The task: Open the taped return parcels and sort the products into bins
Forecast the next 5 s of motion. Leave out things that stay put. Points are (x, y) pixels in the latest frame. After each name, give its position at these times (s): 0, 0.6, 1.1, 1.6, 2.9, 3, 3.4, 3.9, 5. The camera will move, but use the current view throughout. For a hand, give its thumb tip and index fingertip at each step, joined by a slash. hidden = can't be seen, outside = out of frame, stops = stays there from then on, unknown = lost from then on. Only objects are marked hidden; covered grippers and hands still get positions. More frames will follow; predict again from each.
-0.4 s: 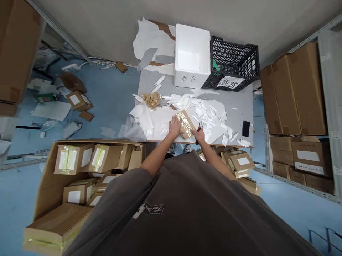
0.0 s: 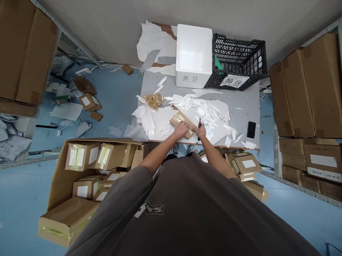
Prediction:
red and black utility knife: (200, 124) (197, 135) (200, 140) (198, 143) (199, 135) (200, 135) (203, 130) hidden (200, 126)
left hand: (185, 132)/(188, 129) (184, 137)/(190, 126) (184, 138)/(190, 127) (184, 137)/(189, 128) (188, 130)/(188, 121) (188, 129)/(188, 122) (188, 128)/(187, 122) (185, 127)/(184, 121) (183, 137)/(186, 129)
right hand: (192, 128)/(198, 126) (197, 135)/(197, 137) (196, 135)/(198, 138) (194, 138)/(196, 141) (197, 135)/(198, 134) (196, 136)/(198, 134) (203, 133)/(204, 133) unknown

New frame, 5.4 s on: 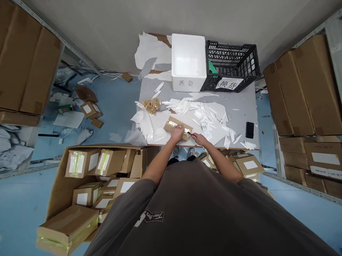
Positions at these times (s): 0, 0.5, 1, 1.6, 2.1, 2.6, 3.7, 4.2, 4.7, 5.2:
small taped cardboard parcel: (178, 129) (178, 128) (178, 127) (178, 127) (178, 131) (178, 132) (177, 131) (171, 129) (171, 130) (170, 131)
red and black utility knife: (193, 136) (197, 142) (196, 145) (197, 140) (194, 138) (203, 135) (210, 135) stops
left hand: (182, 140)/(185, 129) (182, 141)/(184, 129) (182, 140)/(184, 131) (183, 131)/(185, 122) (183, 131)/(183, 124) (182, 131)/(183, 125) (177, 130)/(179, 124) (163, 132)/(160, 125) (170, 137)/(171, 136) (170, 148)/(170, 139)
right hand: (192, 136)/(194, 139) (190, 136)/(194, 140) (188, 138)/(192, 142) (195, 138)/(195, 141) (192, 137)/(194, 136) (200, 134)/(202, 135) (186, 133)/(189, 131) (176, 123)/(184, 117) (181, 132)/(185, 124) (183, 131)/(187, 127)

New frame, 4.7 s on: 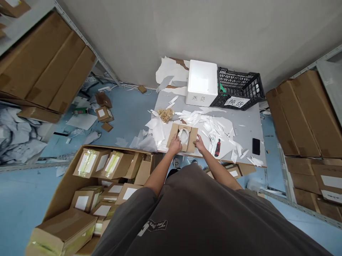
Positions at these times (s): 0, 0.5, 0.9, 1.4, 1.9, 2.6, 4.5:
crumpled white packing paper: (183, 136) (182, 137) (182, 137) (181, 133) (184, 129) (183, 130) (167, 113)
green and white product box: hidden hidden hidden (183, 146) hidden hidden (183, 134)
left hand: (181, 144)/(182, 144) (180, 155)/(181, 147) (182, 154)/(183, 140) (184, 154)/(182, 136) (186, 154)/(181, 135) (185, 152)/(178, 137) (186, 152)/(182, 145)
right hand: (192, 141)/(195, 134) (194, 140)/(197, 136) (185, 138)/(182, 134) (185, 134)/(181, 124) (186, 140)/(183, 130) (178, 142)/(184, 136) (178, 141)/(188, 131)

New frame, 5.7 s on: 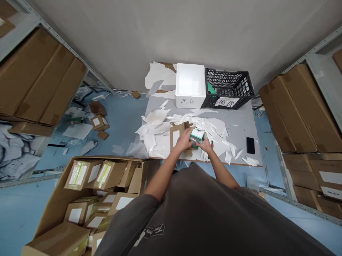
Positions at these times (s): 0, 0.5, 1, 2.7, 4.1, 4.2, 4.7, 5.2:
small taped cardboard parcel: (181, 139) (185, 137) (174, 137) stops
green and white product box: (197, 137) (206, 138) (197, 140) (200, 144) stops
left hand: (190, 140)/(192, 128) (186, 150)/(186, 141) (179, 148)/(179, 140) (201, 150)/(200, 137) (195, 150)/(200, 140) (195, 150)/(200, 140) (200, 141)/(199, 135) (202, 147)/(201, 140)
right hand: (194, 142)/(199, 132) (203, 144)/(207, 134) (195, 145)/(198, 137) (204, 142)/(206, 139) (204, 141)/(205, 140) (204, 141)/(204, 140) stops

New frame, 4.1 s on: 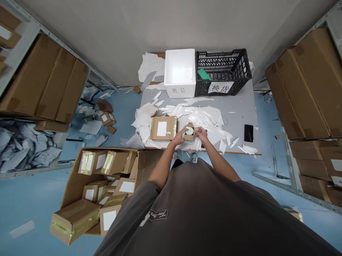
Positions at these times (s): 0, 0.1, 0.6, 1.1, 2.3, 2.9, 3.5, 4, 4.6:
left hand: (185, 140)/(190, 129) (185, 140)/(190, 130) (190, 131)/(189, 125) (191, 137)/(191, 130) (190, 131)/(191, 129) (189, 138)/(191, 131) (190, 136)/(194, 127) (184, 133)/(176, 125) (188, 136)/(182, 123)
right hand: (194, 130)/(196, 129) (193, 131)/(194, 129) (191, 132)/(194, 130) (191, 133)/(195, 130) (191, 133)/(195, 130) (191, 135)/(194, 127) (189, 137)/(190, 126) (192, 129)/(189, 132) (186, 132)/(192, 124)

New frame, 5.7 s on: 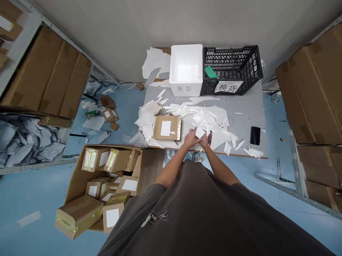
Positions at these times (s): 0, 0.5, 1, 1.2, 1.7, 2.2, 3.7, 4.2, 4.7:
green and white product box: (199, 134) (194, 134) (194, 133) (195, 134) (195, 134) (193, 137) (193, 142) stops
mint green tumbler: hidden hidden hidden hidden hidden (193, 135) (202, 117) (207, 110) (210, 110)
left hand: (200, 138)/(196, 127) (192, 139)/(194, 130) (191, 129)/(193, 124) (192, 134)/(197, 132) (191, 141)/(196, 129) (193, 141)/(193, 130) (203, 131)/(195, 111) (209, 128)/(199, 105) (212, 126)/(202, 107)

